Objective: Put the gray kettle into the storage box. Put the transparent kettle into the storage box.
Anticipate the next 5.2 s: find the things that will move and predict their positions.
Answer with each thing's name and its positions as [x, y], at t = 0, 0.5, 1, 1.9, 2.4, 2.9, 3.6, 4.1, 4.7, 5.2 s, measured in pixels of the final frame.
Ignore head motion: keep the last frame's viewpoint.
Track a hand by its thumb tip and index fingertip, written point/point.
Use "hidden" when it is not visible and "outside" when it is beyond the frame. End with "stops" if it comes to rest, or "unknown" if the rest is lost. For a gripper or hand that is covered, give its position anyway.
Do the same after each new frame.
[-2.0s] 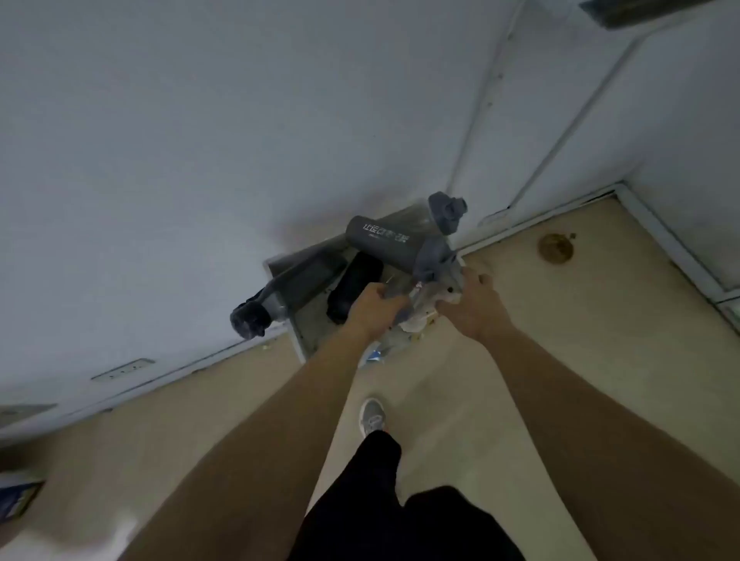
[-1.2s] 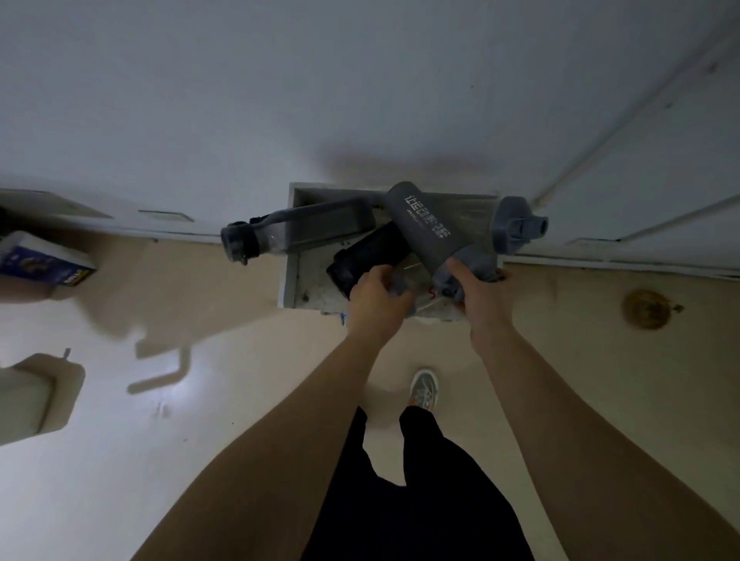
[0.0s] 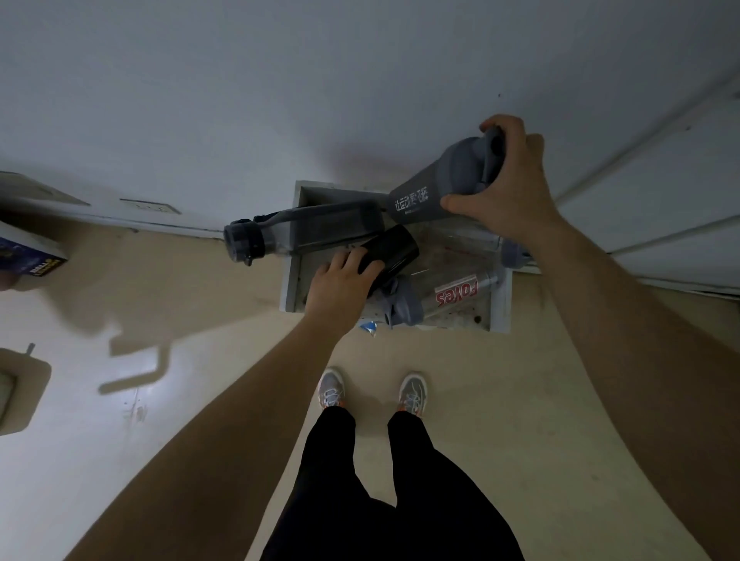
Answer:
gray shaker bottle with white lettering: [445, 183] [445, 179] [430, 185] [400, 193] [411, 198] stops
transparent shaker bottle with gray lid: [476, 245] [476, 245] [476, 245] [476, 245] [517, 240] [520, 213] [496, 209] stops
small clear bottle with gray lid and red label: [439, 295] [439, 295] [439, 295] [439, 295] [439, 295] [439, 295] [464, 283] [427, 291] [448, 277] [440, 274]
small black bottle: [379, 257] [380, 254] [358, 261] [355, 262] [347, 269] stops
left hand: [360, 301]/[374, 264] [370, 294]/[373, 248] [347, 301]/[349, 256] [357, 286]/[350, 245] [512, 264]/[486, 230] [522, 215]/[478, 210] [430, 291]/[420, 272] [392, 301]/[383, 280] [422, 268]/[415, 264] [317, 305]/[324, 313]
right hand: [444, 198]/[482, 131] [442, 192]/[483, 126] [422, 195]/[464, 130] [378, 217]/[423, 133] [558, 234]/[587, 231] [521, 207]/[551, 189] [470, 289]/[480, 273] [418, 318]/[426, 269] [421, 305]/[459, 275] [365, 343]/[367, 323]

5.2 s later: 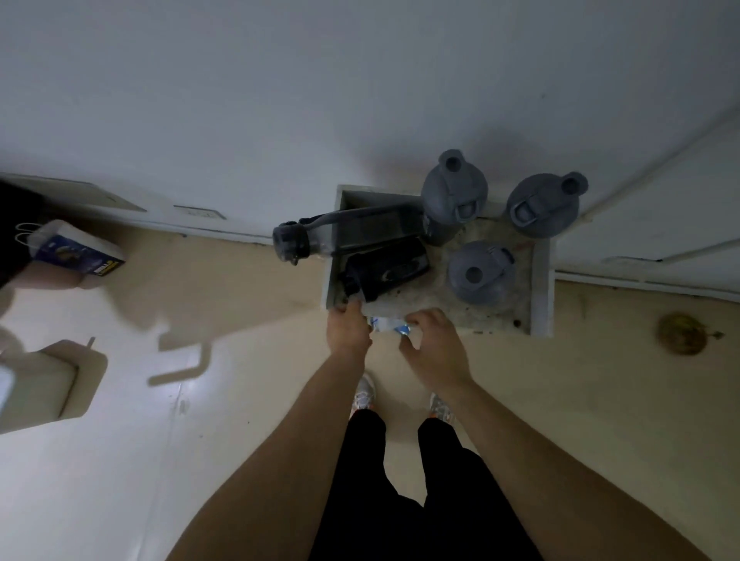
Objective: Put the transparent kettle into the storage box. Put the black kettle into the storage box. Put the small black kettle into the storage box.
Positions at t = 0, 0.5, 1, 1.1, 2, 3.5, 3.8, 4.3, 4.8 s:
gray shaker bottle with white lettering: [451, 199] [451, 199] [451, 199] [451, 199] [451, 199] [469, 191] [460, 192] [494, 196] [489, 196]
tall translucent black bottle: [351, 230] [351, 230] [351, 230] [351, 230] [347, 229] [363, 201] stops
left hand: [357, 303]/[363, 311] [350, 288]/[357, 287] [370, 271]/[351, 263] [376, 273]/[355, 264] [270, 240]/[284, 245] [503, 210]/[495, 171] [487, 214]/[480, 154] [513, 216]/[511, 170] [519, 230]/[510, 145]
right hand: [403, 341]/[405, 322] [391, 304]/[386, 256] [350, 291]/[392, 267] [363, 299]/[396, 270] [317, 270]/[298, 210] [570, 195]/[591, 167] [524, 224]/[565, 163] [530, 233]/[557, 178] [533, 232]/[607, 159]

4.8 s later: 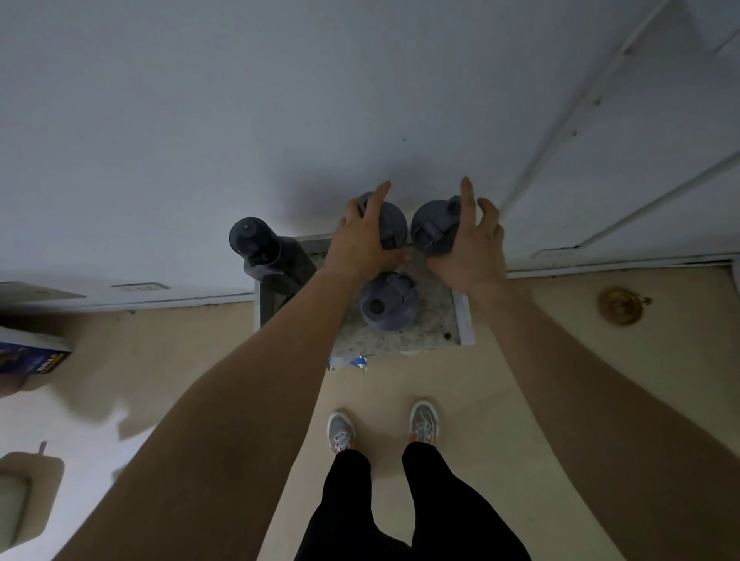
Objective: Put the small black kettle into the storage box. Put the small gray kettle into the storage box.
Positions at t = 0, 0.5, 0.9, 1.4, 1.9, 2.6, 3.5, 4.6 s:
small clear bottle with gray lid and red label: [390, 301] [397, 301] [451, 284] [444, 282] stops
small black bottle: [298, 315] [298, 315] [298, 315] [298, 315] [311, 319] [382, 292] [324, 297] [324, 297]
tall translucent black bottle: [271, 256] [271, 256] [271, 256] [271, 256] [271, 256] [271, 256] [275, 252] [323, 237]
left hand: [411, 257]/[385, 185] [390, 289]/[378, 288] [448, 274]/[424, 278] [358, 314]/[357, 314] [311, 309]/[299, 309] [380, 279]/[369, 280] [258, 263]/[256, 250] [316, 264]/[293, 243]
right hand: [425, 256]/[467, 184] [399, 294]/[404, 294] [461, 273]/[462, 273] [422, 339]/[415, 352] [324, 311]/[333, 308] [401, 292]/[400, 294] [233, 253]/[261, 225] [291, 241]/[314, 196]

